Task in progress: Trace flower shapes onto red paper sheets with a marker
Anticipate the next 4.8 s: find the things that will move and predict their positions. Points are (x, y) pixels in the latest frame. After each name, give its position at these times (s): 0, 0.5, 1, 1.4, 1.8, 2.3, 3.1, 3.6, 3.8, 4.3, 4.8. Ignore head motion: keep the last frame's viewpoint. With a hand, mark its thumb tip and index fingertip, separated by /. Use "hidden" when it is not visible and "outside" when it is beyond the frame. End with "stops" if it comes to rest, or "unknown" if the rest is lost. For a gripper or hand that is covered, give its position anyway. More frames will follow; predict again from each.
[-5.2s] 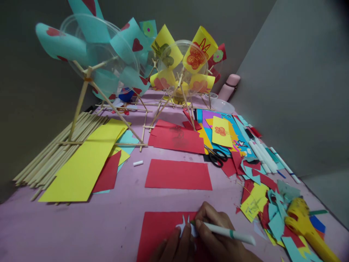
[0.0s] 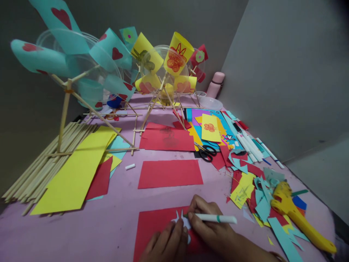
white marker with green band: (213, 218) (214, 220) (213, 217) (215, 219) (216, 219) (214, 218) (217, 217) (219, 216) (220, 218) (220, 227) (220, 225)
right hand: (190, 214)/(193, 222) (189, 216)/(194, 222) (190, 214)/(193, 223) (191, 215)/(194, 225) (192, 215)/(194, 225) (191, 214)/(193, 227) (196, 214)/(199, 224) (197, 213)/(201, 222) (197, 215)/(202, 224) (197, 221)/(198, 225) (198, 220)/(199, 227)

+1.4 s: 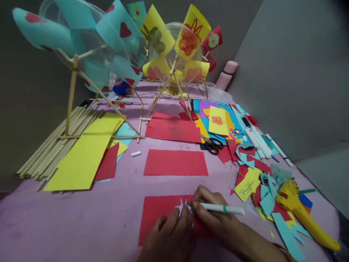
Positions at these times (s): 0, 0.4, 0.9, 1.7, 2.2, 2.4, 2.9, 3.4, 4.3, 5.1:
white marker with green band: (218, 208) (219, 208) (218, 208) (221, 206) (223, 206) (224, 207) (224, 216) (223, 214) (226, 220) (229, 227)
left hand: (194, 233)/(193, 215) (194, 233)/(193, 216) (195, 233)/(193, 215) (196, 236)/(193, 215) (194, 236)/(193, 216) (194, 234)/(193, 215) (195, 237)/(192, 213) (181, 221)/(192, 211) stops
right hand: (195, 203)/(197, 212) (196, 202)/(198, 212) (195, 202)/(196, 214) (199, 203)/(202, 211) (201, 202)/(204, 210) (200, 203)/(205, 211) (201, 209)/(201, 212) (201, 208)/(202, 214) (202, 212)/(203, 217) (204, 213)/(204, 222)

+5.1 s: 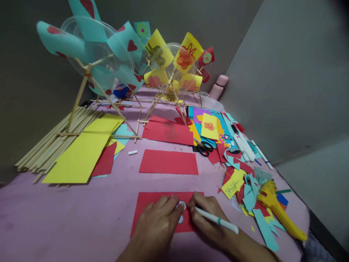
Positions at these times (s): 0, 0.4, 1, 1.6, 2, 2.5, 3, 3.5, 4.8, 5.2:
white marker with green band: (214, 219) (215, 221) (216, 226) (216, 226) (213, 225) (212, 225) (215, 224) (217, 220) (213, 224) (212, 226)
left hand: (170, 217)/(183, 207) (171, 217)/(184, 207) (173, 216)/(185, 210) (177, 214)/(186, 212) (178, 213)/(187, 211) (178, 213)/(186, 211) (177, 214)/(186, 211) (178, 214)/(186, 212) (179, 212)/(186, 213) (180, 212)/(186, 212)
right hand: (193, 208)/(193, 216) (193, 209)/(194, 219) (194, 216)/(195, 223) (190, 215)/(190, 224) (188, 214)/(187, 223) (187, 213)/(188, 223) (192, 215)/(193, 223) (194, 212)/(192, 220) (187, 213)/(187, 223) (188, 213)/(188, 223)

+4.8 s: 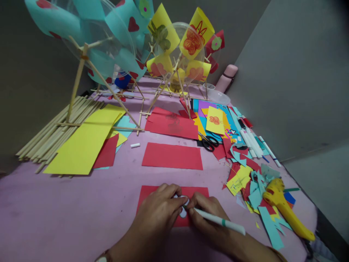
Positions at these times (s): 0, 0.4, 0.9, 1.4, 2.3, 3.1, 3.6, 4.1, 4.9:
white marker with green band: (218, 221) (217, 222) (218, 223) (220, 224) (221, 230) (219, 233) (217, 235) (220, 234) (217, 235)
right hand: (191, 208)/(190, 218) (191, 208)/(191, 218) (192, 211)/(195, 219) (193, 214)/(196, 222) (193, 215)/(198, 227) (191, 219)/(198, 231) (189, 219)/(195, 232) (190, 220)/(195, 231) (189, 220)/(191, 230)

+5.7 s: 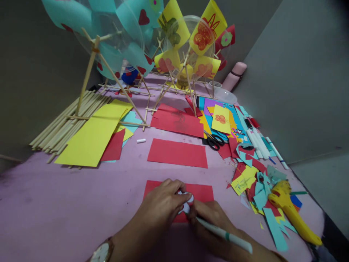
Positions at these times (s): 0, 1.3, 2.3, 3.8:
white marker with green band: (221, 233) (222, 231) (222, 232) (219, 251)

